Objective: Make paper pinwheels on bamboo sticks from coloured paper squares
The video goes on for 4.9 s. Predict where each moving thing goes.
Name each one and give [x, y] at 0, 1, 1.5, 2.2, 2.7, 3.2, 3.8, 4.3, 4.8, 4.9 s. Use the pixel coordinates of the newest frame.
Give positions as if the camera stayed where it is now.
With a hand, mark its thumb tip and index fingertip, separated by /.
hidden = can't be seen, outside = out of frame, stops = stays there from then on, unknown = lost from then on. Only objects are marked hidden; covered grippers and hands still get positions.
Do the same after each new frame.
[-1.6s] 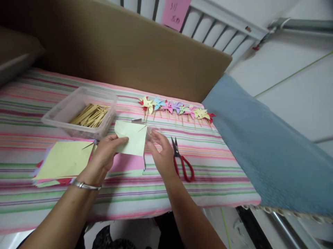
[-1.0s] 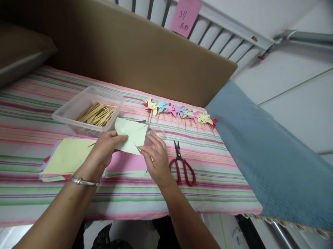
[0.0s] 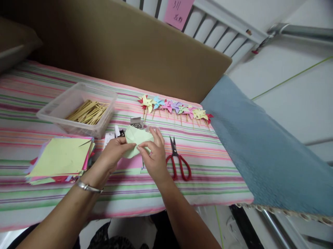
light green paper square (pinwheel head): [137, 141] [139, 144] [144, 153] [142, 142] [123, 134] [130, 140] [135, 144] [135, 145] [139, 150] [141, 151]
left hand: [138, 144]/[136, 143] [138, 147]/[136, 146] [142, 158]/[139, 158] [145, 145]/[143, 145] [123, 134]/[120, 133] [132, 140]/[130, 140] [139, 146]/[137, 144] [140, 146]/[139, 144] [140, 153]/[141, 153] [141, 155]/[140, 156]
right hand: [140, 147]/[139, 148] [148, 143]/[151, 132] [143, 156]/[140, 138] [143, 143]/[147, 133] [143, 149]/[138, 140] [138, 149]/[135, 150] [140, 147]/[139, 148] [141, 147]/[140, 148] [146, 149]/[147, 132] [144, 153]/[143, 135]

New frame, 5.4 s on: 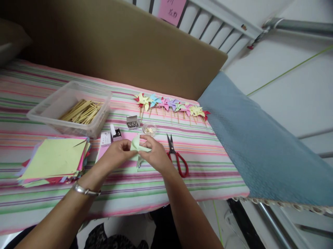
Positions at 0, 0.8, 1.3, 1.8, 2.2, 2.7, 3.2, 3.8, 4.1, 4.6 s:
light green paper square (pinwheel head): [138, 149] [132, 143] [119, 138] [120, 139] [120, 139] [125, 142] [129, 145] [129, 146] [129, 146] [132, 145]
left hand: [138, 152]/[135, 148] [135, 142]/[134, 140] [122, 138]/[116, 139] [123, 139]/[118, 139] [122, 139]/[119, 138] [128, 144]/[128, 140] [133, 147]/[133, 144] stops
right hand: [140, 151]/[138, 137] [139, 142]/[143, 132] [138, 153]/[127, 142] [135, 150]/[128, 149] [134, 151]/[127, 148] [132, 149]/[130, 150] [135, 148]/[133, 149] [136, 148]/[135, 150] [136, 148]/[135, 149] [133, 148]/[133, 145]

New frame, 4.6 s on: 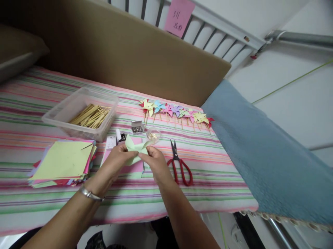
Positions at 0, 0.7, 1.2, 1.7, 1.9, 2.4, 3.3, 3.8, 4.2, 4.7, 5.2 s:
light green paper square (pinwheel head): [138, 150] [79, 119] outside [3, 113] [8, 113] [27, 114] [69, 120] [63, 120] [52, 120] [55, 121] [90, 126]
small metal pin: hidden hidden hidden hidden hidden hidden [129, 156] [131, 154] [126, 151] [127, 145] [133, 149]
left hand: [141, 151]/[140, 147] [85, 120]/[83, 116] [2, 111]/outside [16, 113]/[2, 128] [22, 113]/[8, 129] [40, 115]/[25, 125] [77, 122]/[72, 119] [70, 122]/[64, 123] [60, 123]/[58, 120] [62, 123]/[59, 123] [97, 127]/[93, 126]
right hand: [138, 153]/[138, 150] [136, 143]/[133, 142] [122, 142]/[123, 141] [123, 141]/[123, 139] [122, 141]/[123, 140] [121, 143]/[121, 140] [133, 156]/[129, 158] [133, 158]/[130, 154] [128, 152]/[125, 153] [129, 147]/[127, 149] [133, 149]/[134, 151]

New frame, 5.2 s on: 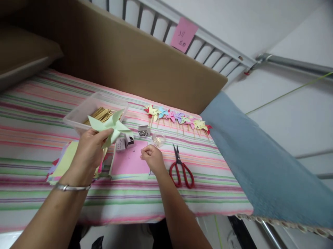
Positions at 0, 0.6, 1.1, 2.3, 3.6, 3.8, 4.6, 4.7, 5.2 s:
light green paper square (pinwheel head): [111, 128] [129, 135] [132, 140] [142, 145] [142, 146] [143, 146] [145, 149] stops
small metal pin: [142, 151] [141, 154] hidden [147, 148] [147, 149] [148, 149] [149, 150] stops
left hand: [117, 129]/[113, 129] [134, 137]/[130, 133] [135, 141]/[131, 139] [148, 146]/[144, 142] [149, 147]/[146, 144] [149, 148]/[146, 144] [150, 149]/[149, 145] stops
right hand: [142, 151]/[142, 153] [143, 155]/[141, 158] [138, 154]/[138, 155] [148, 149]/[147, 150] [148, 149]/[147, 150] [149, 149]/[149, 150] [149, 151]/[150, 151] stops

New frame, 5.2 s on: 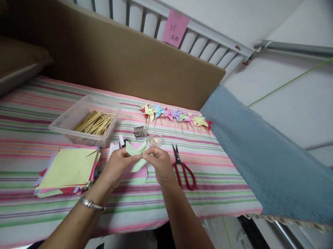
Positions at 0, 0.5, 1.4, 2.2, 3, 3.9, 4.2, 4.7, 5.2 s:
light green paper square (pinwheel head): [139, 155] [138, 155] [138, 154] [137, 151] [136, 152] [140, 152] [97, 176] [68, 161] [73, 157]
left hand: [143, 155]/[142, 150] [143, 155]/[142, 151] [143, 154]/[141, 150] [140, 152]/[140, 149] [140, 153]/[138, 151] [135, 153]/[134, 155] [91, 175]/[102, 176] [58, 163]/[76, 153] [65, 156]/[80, 155]
right hand: [142, 155]/[144, 155] [142, 155]/[144, 155] [141, 154]/[144, 155] [141, 153]/[146, 141] [140, 155]/[140, 155] [156, 140]/[153, 141] [85, 119]/[83, 119] unknown

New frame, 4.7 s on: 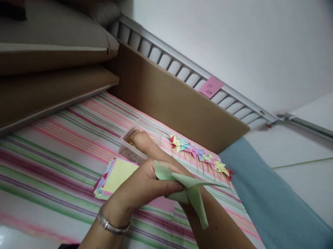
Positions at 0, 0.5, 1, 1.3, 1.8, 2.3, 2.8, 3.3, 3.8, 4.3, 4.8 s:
bamboo stick: hidden hidden [180, 173] [185, 179] [187, 181] [187, 181] [184, 179] stops
left hand: [184, 187]/[187, 182] [187, 183]/[188, 183] [192, 191]/[194, 189] [190, 192]/[193, 192] [186, 187]/[190, 186] [185, 185]/[188, 186] stops

